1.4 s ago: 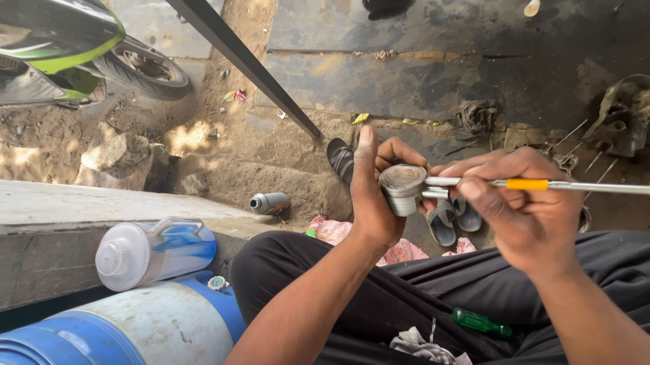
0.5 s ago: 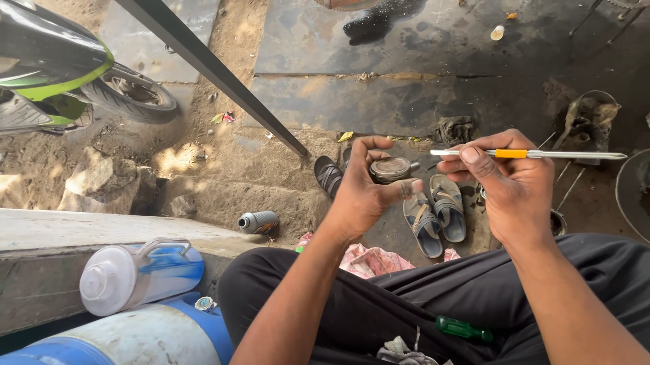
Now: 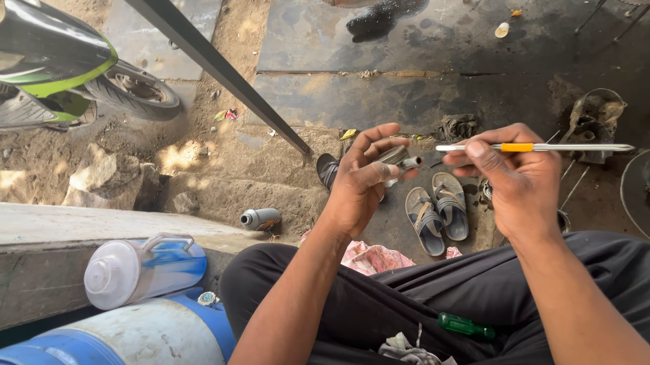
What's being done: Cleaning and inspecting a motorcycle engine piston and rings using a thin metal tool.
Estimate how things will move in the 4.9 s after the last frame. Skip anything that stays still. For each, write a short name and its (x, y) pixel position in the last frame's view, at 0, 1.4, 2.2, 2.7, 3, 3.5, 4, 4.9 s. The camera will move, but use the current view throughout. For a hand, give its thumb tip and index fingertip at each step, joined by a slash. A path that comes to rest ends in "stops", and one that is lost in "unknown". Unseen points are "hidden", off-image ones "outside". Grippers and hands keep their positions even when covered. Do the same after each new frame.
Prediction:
metal engine piston: (392, 163) (402, 181) (402, 180) (402, 180) (403, 183) (404, 182) (403, 182) (409, 175)
screwdriver shaft with yellow band: (534, 147) (515, 170) (511, 171) (515, 174) (525, 171) (518, 178) (522, 172) (534, 153)
left hand: (396, 172)/(393, 128) (399, 197)/(405, 131) (407, 200)/(408, 136) (410, 205)/(408, 138) (405, 204)/(409, 138) (401, 212)/(413, 142) (406, 209)/(410, 143) (412, 204)/(410, 144)
right hand: (474, 146)/(475, 146) (466, 174)/(464, 169) (460, 180)/(457, 173) (459, 184)/(457, 174) (468, 182)/(468, 171) (459, 193)/(461, 181) (465, 187)/(466, 176) (480, 159)/(480, 156)

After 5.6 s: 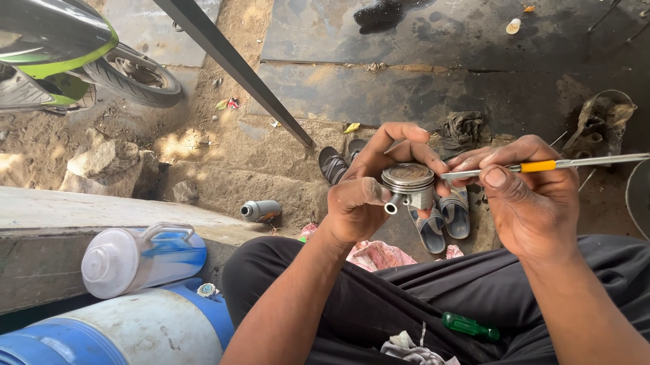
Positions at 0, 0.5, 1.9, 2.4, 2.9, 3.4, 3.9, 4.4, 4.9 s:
metal engine piston: (409, 182) (413, 183) (416, 181) (421, 183) (423, 182) (408, 179) (390, 152) (388, 166) (393, 163)
screwdriver shaft with yellow band: (551, 165) (549, 175) (536, 185) (531, 187) (527, 193) (586, 145) (536, 160) (531, 243) (476, 211)
left hand: (384, 199)/(421, 140) (396, 195)/(428, 144) (406, 211)/(431, 143) (411, 214)/(434, 147) (409, 213)/(433, 151) (398, 186)/(412, 131) (399, 139)/(397, 126) (377, 129)/(405, 148) (390, 133)/(395, 132)
right hand: (496, 174)/(492, 172) (488, 185)/(489, 179) (470, 198)/(475, 186) (461, 199)/(464, 184) (458, 202)/(461, 183) (514, 143)/(519, 141) (473, 159)/(473, 149) (450, 197)/(466, 179) (434, 192)/(441, 174)

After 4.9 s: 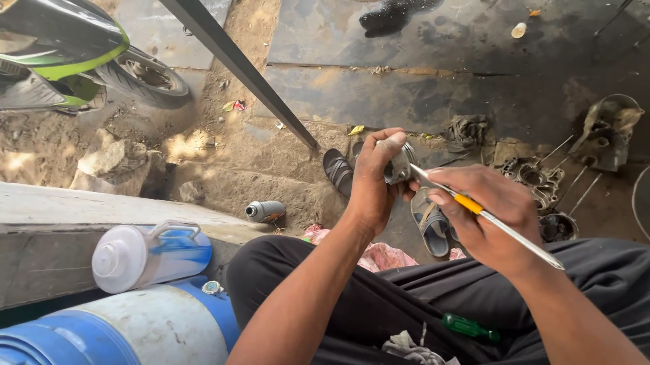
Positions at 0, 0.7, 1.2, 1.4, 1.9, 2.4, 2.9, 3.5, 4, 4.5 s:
metal engine piston: (399, 164) (410, 169) (421, 173) (423, 178) (416, 184) (427, 194) (426, 197) (433, 203) (436, 209) (436, 214)
screwdriver shaft with yellow band: (480, 211) (524, 222) (588, 243) (530, 209) (563, 235) (533, 241) (575, 263) (575, 244) (555, 224) (549, 222)
left hand: (397, 135)/(401, 134) (409, 136)/(426, 147) (416, 141)/(437, 156) (410, 142)/(440, 160) (412, 155)/(418, 128) (420, 154)/(419, 127) (419, 160)/(415, 130) (427, 166)/(424, 136) (420, 175)/(425, 136) (417, 178)/(428, 136)
right hand: (440, 193)/(446, 174) (464, 188)/(465, 175) (495, 193)/(500, 180) (479, 195)/(483, 180) (486, 207)/(488, 190) (465, 226)/(484, 206) (478, 223)/(494, 207) (485, 212)/(492, 199) (484, 213)/(487, 202) (482, 217)/(482, 204)

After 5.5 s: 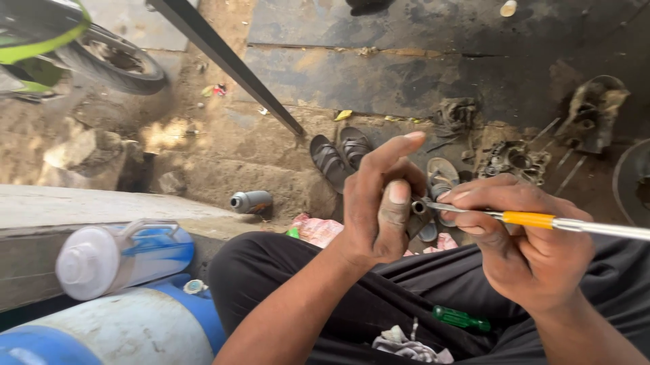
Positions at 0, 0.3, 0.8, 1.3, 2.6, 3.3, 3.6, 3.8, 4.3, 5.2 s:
metal engine piston: (418, 217) (418, 220) (414, 221) (406, 220) (432, 135) (435, 147) (436, 146) (437, 144) (440, 138) (432, 142)
screwdriver shaft with yellow band: (548, 222) (549, 226) (541, 234) (557, 266) (490, 155) (499, 155) (512, 158) (513, 159) (514, 162) (496, 156)
left hand: (400, 182)/(409, 138) (401, 184)/(410, 136) (397, 182)/(412, 138) (394, 214)/(423, 158) (417, 146)/(397, 112) (451, 175)/(414, 108) (462, 169)/(429, 115) (457, 168)/(429, 118) (455, 166)/(431, 115) (453, 169)/(428, 122)
right hand: (461, 215)/(463, 197) (459, 214)/(461, 200) (449, 221)/(456, 205) (454, 242)/(456, 220) (448, 137)/(436, 123) (459, 133)/(434, 143) (469, 128)/(447, 140) (469, 129)/(448, 143) (471, 128)/(445, 133) (459, 136)/(439, 133)

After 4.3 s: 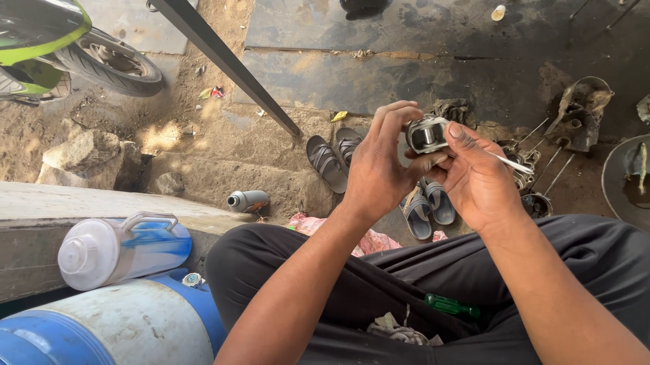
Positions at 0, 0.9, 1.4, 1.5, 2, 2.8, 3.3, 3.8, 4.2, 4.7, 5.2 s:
metal engine piston: (428, 135) (419, 139) (395, 127) (394, 127) (394, 182) hidden hidden hidden hidden hidden hidden
screwdriver shaft with yellow band: (498, 158) (481, 153) (404, 139) (407, 143) (440, 130) (474, 120) (512, 104) (502, 104) (483, 114) (466, 122) (452, 130)
green screwdriver handle: (452, 306) (452, 306) (452, 306) (452, 306) (452, 306) (426, 226) (411, 179) (406, 160) (402, 159) (404, 157) (400, 163)
left hand: (442, 163)/(419, 112) (439, 166)/(416, 119) (394, 105)/(406, 112) (395, 106)/(404, 111) (445, 157)/(423, 159) (468, 304)/(466, 307) (400, 195)/(414, 169) (398, 173)/(412, 150) (408, 171)/(409, 148) (407, 162)/(408, 146) (412, 172)/(405, 158)
right hand: (457, 126)/(432, 131) (445, 134)/(427, 130) (427, 165)/(408, 124) (440, 147)/(411, 125) (438, 127)/(451, 116) (471, 115)/(476, 101) (515, 99)/(520, 95) (508, 99)/(512, 93) (486, 106)/(488, 102) (468, 116)/(471, 113) (450, 125)/(452, 121)

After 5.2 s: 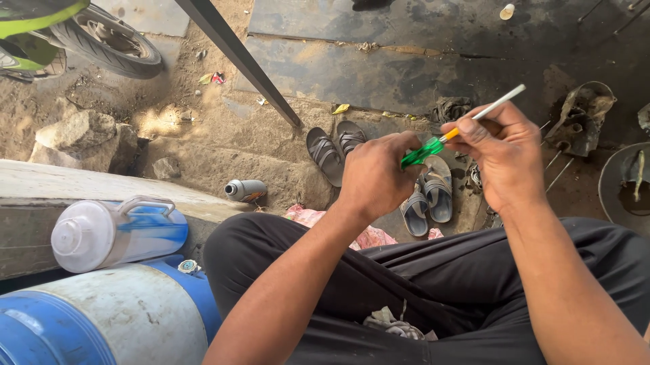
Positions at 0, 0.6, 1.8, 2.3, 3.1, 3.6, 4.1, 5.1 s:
metal engine piston: hidden hidden (324, 105) (325, 107) (337, 111) (344, 98) (386, 109) (439, 139)
screwdriver shaft with yellow band: (464, 127) (445, 130) (360, 158) (355, 158) (357, 158) (489, 81) (471, 153) (480, 187)
green screwdriver handle: (419, 153) (413, 154) (383, 196) (373, 197) (364, 185) (493, 137) (501, 109) (488, 128)
left hand: (422, 167)/(415, 153) (415, 163)/(409, 150) (305, 84)/(325, 83) (306, 97)/(325, 85) (307, 89)/(336, 92) (328, 79)/(328, 63) (383, 102)/(380, 81) (447, 163)/(450, 87)
right hand: (463, 121)/(465, 117) (447, 126)/(446, 126) (370, 187)/(363, 151) (364, 188)/(356, 153) (365, 185)/(362, 150) (486, 120)/(485, 101) (501, 118)/(521, 100) (454, 153)/(450, 116)

